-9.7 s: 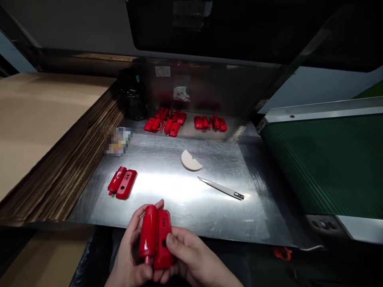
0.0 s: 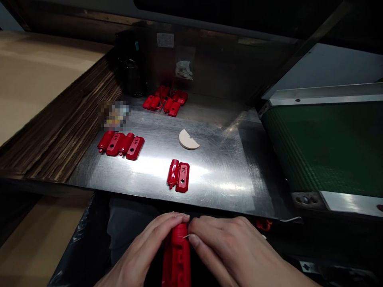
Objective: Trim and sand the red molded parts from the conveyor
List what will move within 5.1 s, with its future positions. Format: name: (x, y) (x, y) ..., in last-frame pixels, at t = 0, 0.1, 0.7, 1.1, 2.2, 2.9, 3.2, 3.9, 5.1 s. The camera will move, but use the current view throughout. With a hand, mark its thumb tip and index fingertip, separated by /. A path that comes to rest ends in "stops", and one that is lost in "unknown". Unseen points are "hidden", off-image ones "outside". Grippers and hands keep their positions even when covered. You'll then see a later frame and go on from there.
red molded plastic part: (177, 255) (178, 255) (180, 262) (180, 264) (180, 248) (151, 196) (141, 185) (134, 182) (126, 184)
metal utility knife: (190, 235) (191, 235) (192, 247) (193, 248) (215, 211) (227, 180) stops
white half-round sanding pad: (188, 140) (188, 140) (188, 140) (188, 140) (188, 140) (188, 140) (183, 139) (160, 186) (193, 147)
left hand: outside/(178, 221) outside/(179, 220) outside/(186, 227) outside/(187, 227) outside/(187, 210) (139, 206)/(149, 175) (133, 190)/(136, 170) (146, 190)/(126, 165) (118, 193)/(117, 167)
right hand: (191, 236)/(191, 250) (190, 234)/(190, 249) (190, 244)/(201, 269) (190, 252)/(203, 273) (204, 201)/(208, 229) (198, 145)/(198, 144) (185, 142)/(188, 138) (159, 186)/(158, 187) (187, 145)/(186, 149)

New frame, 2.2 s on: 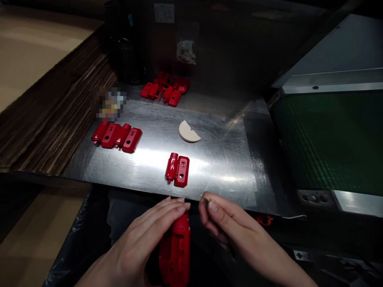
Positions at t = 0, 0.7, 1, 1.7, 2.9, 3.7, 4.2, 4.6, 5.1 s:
red molded plastic part: (175, 249) (145, 192) (135, 181) (129, 177) (119, 180) (155, 140) (151, 139) stops
red molded plastic part: (178, 169) (178, 169) (178, 169) (178, 169) (178, 169) (178, 169) (177, 170) (170, 200) (148, 199)
metal utility knife: (214, 212) (229, 176) (229, 176) (229, 176) (229, 176) (229, 176) (229, 176) (229, 176) (221, 169)
white half-round sanding pad: (189, 132) (189, 132) (182, 131) (155, 181) (192, 139) (208, 132) stops
left hand: outside/(183, 211) (130, 205)/(143, 170) (126, 187)/(129, 164) (140, 187)/(120, 159) (106, 191)/(108, 161) (137, 169)/(136, 164) (139, 153)/(139, 157) (167, 234)/(165, 170) (131, 199)/(153, 176)
right hand: (202, 200)/(206, 229) (199, 138)/(198, 136) (185, 134)/(188, 130) (154, 183)/(153, 183) (186, 138)/(185, 142) (150, 131)/(152, 144) (177, 191)/(178, 150) (158, 240)/(173, 173) (223, 169)/(224, 173)

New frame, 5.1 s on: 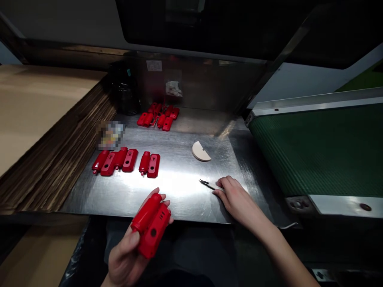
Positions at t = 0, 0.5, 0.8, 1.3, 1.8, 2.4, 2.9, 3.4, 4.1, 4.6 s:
red molded plastic part: (151, 225) (177, 256) (181, 267) (180, 267) (178, 267) (179, 270) (185, 263) (187, 250) (186, 256) (178, 231)
metal utility knife: (215, 187) (209, 233) (190, 239) (188, 240) (187, 240) (188, 244) (194, 239) (214, 215) (211, 224) (212, 188)
left hand: (136, 227)/(154, 200) outside/(170, 215) outside/(181, 224) outside/(181, 223) outside/(182, 224) outside/(186, 225) outside/(192, 225) (192, 286)/(193, 211) outside/(187, 213) (187, 274)/(168, 199)
right hand: (218, 186)/(219, 190) (204, 230)/(201, 245) (189, 236)/(200, 256) (189, 237)/(179, 241) (188, 243)/(189, 255) (189, 247)/(188, 257) (193, 236)/(201, 255) (193, 223)/(200, 222) (199, 229)/(187, 233) (213, 190)/(206, 181)

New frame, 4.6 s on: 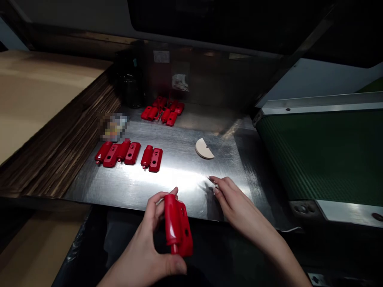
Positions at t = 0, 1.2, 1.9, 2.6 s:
red molded plastic part: (178, 226) (151, 185) (148, 188) (149, 191)
metal utility knife: (214, 186) (233, 183) stops
white half-round sanding pad: (203, 149) (179, 190) (176, 190) (195, 170)
left hand: (185, 268)/(169, 194) (166, 200)/(141, 165) (164, 200)/(140, 167) (148, 204)/(140, 167)
right hand: (215, 187)/(208, 178) (176, 197)/(176, 203) (172, 197)/(174, 205) (190, 172)/(190, 180)

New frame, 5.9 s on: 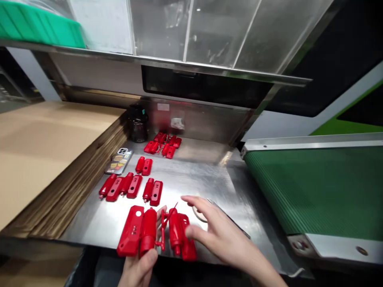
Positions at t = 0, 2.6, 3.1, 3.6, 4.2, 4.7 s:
red molded plastic part: (138, 232) hidden hidden (204, 274) (190, 282) outside
red molded plastic part: (181, 235) hidden (178, 216) stops
metal utility knife: (230, 219) (230, 219) (230, 219) (230, 219) (224, 213) (228, 252)

